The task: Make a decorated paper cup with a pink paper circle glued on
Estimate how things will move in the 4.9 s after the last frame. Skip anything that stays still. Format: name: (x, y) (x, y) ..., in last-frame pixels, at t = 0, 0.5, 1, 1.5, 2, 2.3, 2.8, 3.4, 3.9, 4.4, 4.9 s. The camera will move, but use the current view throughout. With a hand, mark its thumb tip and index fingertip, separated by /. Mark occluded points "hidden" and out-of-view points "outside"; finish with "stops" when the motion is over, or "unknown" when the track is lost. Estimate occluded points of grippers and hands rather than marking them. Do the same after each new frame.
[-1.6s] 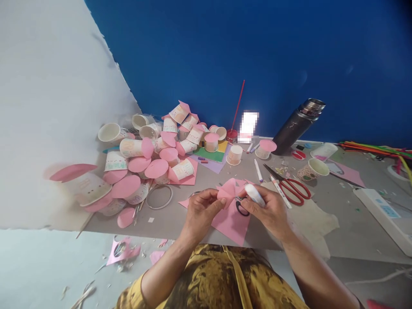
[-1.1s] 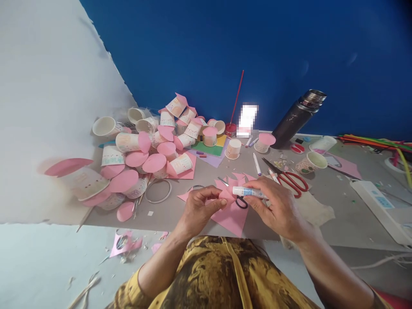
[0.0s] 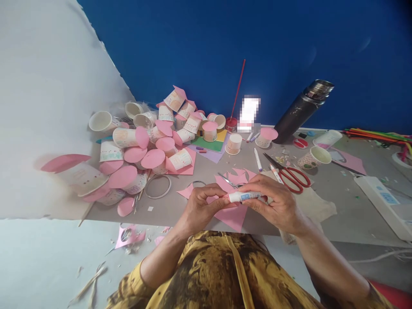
pink paper circle: (225, 201) (225, 202) (226, 203) (228, 200) (224, 202) (225, 203) (235, 191) (237, 169) (232, 164) (230, 163) (230, 160)
white glue stick: (243, 197) (242, 199) (241, 202) (256, 182) (243, 190) (246, 185) (255, 174) (253, 159) (271, 141) (277, 146) (276, 145)
left hand: (235, 200)/(237, 204) (234, 201)/(237, 205) (233, 201)/(233, 206) (228, 196)/(222, 207) (230, 201)/(229, 209) (235, 204)/(229, 210) (240, 179)/(233, 185) (242, 159)/(236, 167) (237, 158)/(237, 160) (234, 161)/(233, 161) (231, 160)/(231, 157)
right hand: (244, 200)/(238, 191) (242, 202)/(235, 195) (243, 205)/(235, 197) (258, 188)/(251, 180) (230, 195)/(238, 203) (233, 190)/(238, 200) (243, 183)/(247, 189) (245, 163)/(251, 169) (275, 138)/(264, 147) (274, 147)/(273, 148) (272, 148)/(277, 144)

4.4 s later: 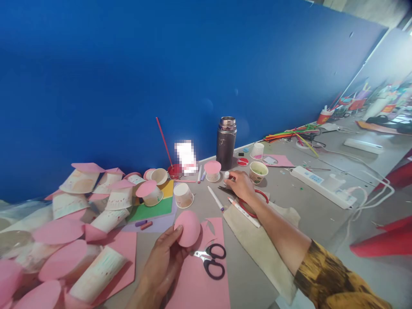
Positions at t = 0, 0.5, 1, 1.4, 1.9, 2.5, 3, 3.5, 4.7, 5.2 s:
pink paper circle: (187, 228) (186, 223) (191, 225) (194, 221) (192, 228) (200, 212) (191, 230) stops
left hand: (187, 226)/(187, 226) (184, 226)/(184, 221) (188, 231)/(192, 229) (184, 229)/(185, 229) (190, 231)/(193, 228) (166, 220)/(173, 223) (165, 220)/(171, 224) (162, 220)/(170, 224) (168, 209)/(171, 207) (185, 247)/(183, 227)
right hand: (226, 180)/(226, 181) (225, 182)/(227, 175) (198, 220)/(198, 223) (199, 218)/(206, 221) (198, 212)/(201, 217) (205, 206)/(210, 209) (204, 215)/(200, 209) (200, 220)/(200, 224) (204, 208)/(207, 215) (203, 212)/(193, 205)

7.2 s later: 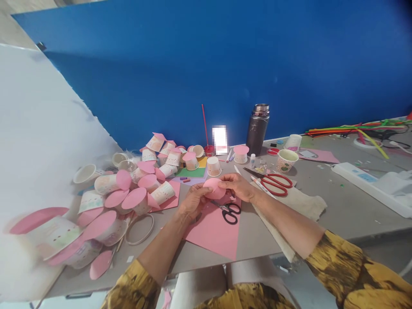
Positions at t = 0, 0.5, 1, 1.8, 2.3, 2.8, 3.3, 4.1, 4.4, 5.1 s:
pink paper circle: (214, 188) (209, 183) (202, 181) (202, 179) (204, 178) (204, 178) (203, 177) (207, 178) (208, 181) (208, 185)
white glue stick: (252, 160) (252, 160) (252, 160) (252, 160) (246, 154) (283, 134) (218, 180) stops
left hand: (215, 188)/(216, 185) (205, 179)/(205, 179) (199, 177)/(196, 178) (198, 178)/(195, 176) (199, 176)/(196, 178) (201, 178)/(198, 181) (203, 178)/(202, 180) (206, 179)/(207, 182) (207, 179)/(206, 186) (209, 182)/(208, 187)
right hand: (217, 183)/(219, 187) (228, 166)/(229, 172) (254, 149)/(254, 156) (252, 162)/(255, 155) (245, 155)/(246, 154) (279, 137)/(277, 134) (219, 184)/(218, 181) stops

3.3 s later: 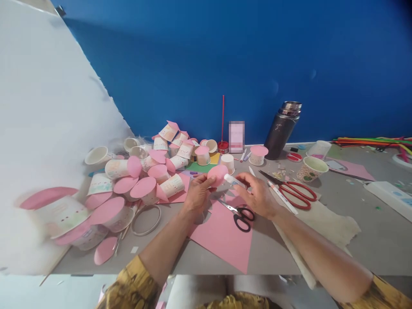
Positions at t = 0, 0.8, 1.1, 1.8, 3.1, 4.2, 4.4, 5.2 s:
pink paper circle: (218, 175) (222, 177) (224, 180) (223, 185) (223, 187) (232, 192) (231, 193) (231, 189)
white glue stick: (234, 181) (234, 180) (236, 181) (235, 183) (235, 186) (254, 180) (252, 182) (255, 179)
left hand: (219, 177)/(217, 179) (222, 178)/(222, 182) (224, 179)/(221, 186) (227, 183)/(223, 188) (227, 185)/(222, 191) (228, 185)/(230, 191) (232, 191)/(231, 194) (224, 180)/(231, 184)
right hand: (236, 186)/(235, 182) (237, 185)/(231, 178) (239, 185)/(232, 179) (238, 185)/(232, 181) (238, 187)/(232, 183) (238, 185)/(243, 189) (236, 189)/(241, 191) (241, 184)/(244, 187)

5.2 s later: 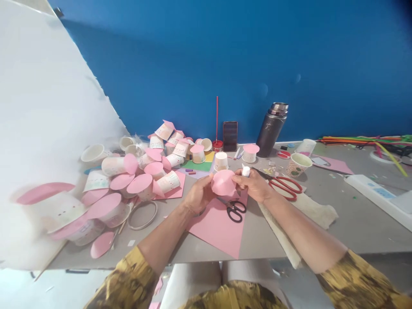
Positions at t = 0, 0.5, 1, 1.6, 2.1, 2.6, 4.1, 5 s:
pink paper circle: (223, 183) (216, 170) (216, 171) (216, 170) (217, 171) (217, 170) (222, 177) (221, 179)
white glue stick: (245, 173) (273, 151) (266, 159) (277, 155) hidden hidden (270, 169) (270, 169)
left hand: (216, 174)/(223, 178) (212, 173)/(207, 175) (213, 174)/(209, 175) (213, 173)/(209, 175) (211, 173)/(208, 176) (210, 173)/(207, 175) (218, 181)/(214, 188) (217, 177)/(215, 179)
right hand: (232, 177)/(235, 181) (263, 147)/(260, 156) (260, 162)/(262, 160) (269, 158)/(273, 158) unknown

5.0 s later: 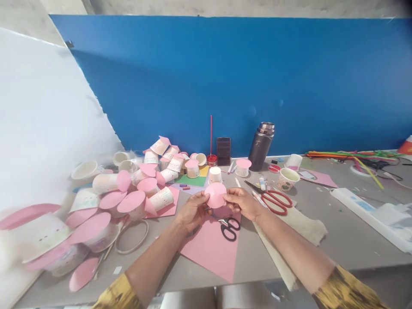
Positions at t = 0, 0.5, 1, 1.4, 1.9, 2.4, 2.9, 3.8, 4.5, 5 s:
pink paper circle: (216, 195) (198, 187) (208, 201) (206, 197) stops
white paper cup with drawn face: (215, 175) (215, 175) (215, 168) (223, 168) (201, 170) (196, 172) (191, 174) (181, 188) (171, 188) (172, 188)
left hand: (211, 194)/(210, 196) (194, 185)/(190, 188) (202, 190)/(200, 198) (205, 183)/(207, 187) (195, 180)/(193, 181) (191, 181)/(189, 181) (186, 183)/(186, 180) (171, 197)/(169, 194) (161, 196)/(160, 197) (162, 195)/(161, 196)
right hand: (222, 196)/(226, 200) (221, 182)/(225, 171) (217, 168)/(218, 165) (228, 167)/(225, 164) (249, 180)/(248, 186) (250, 209)/(249, 218) (243, 210)/(242, 219) (258, 216)/(257, 226) (268, 205)/(266, 209) (258, 208)/(256, 215)

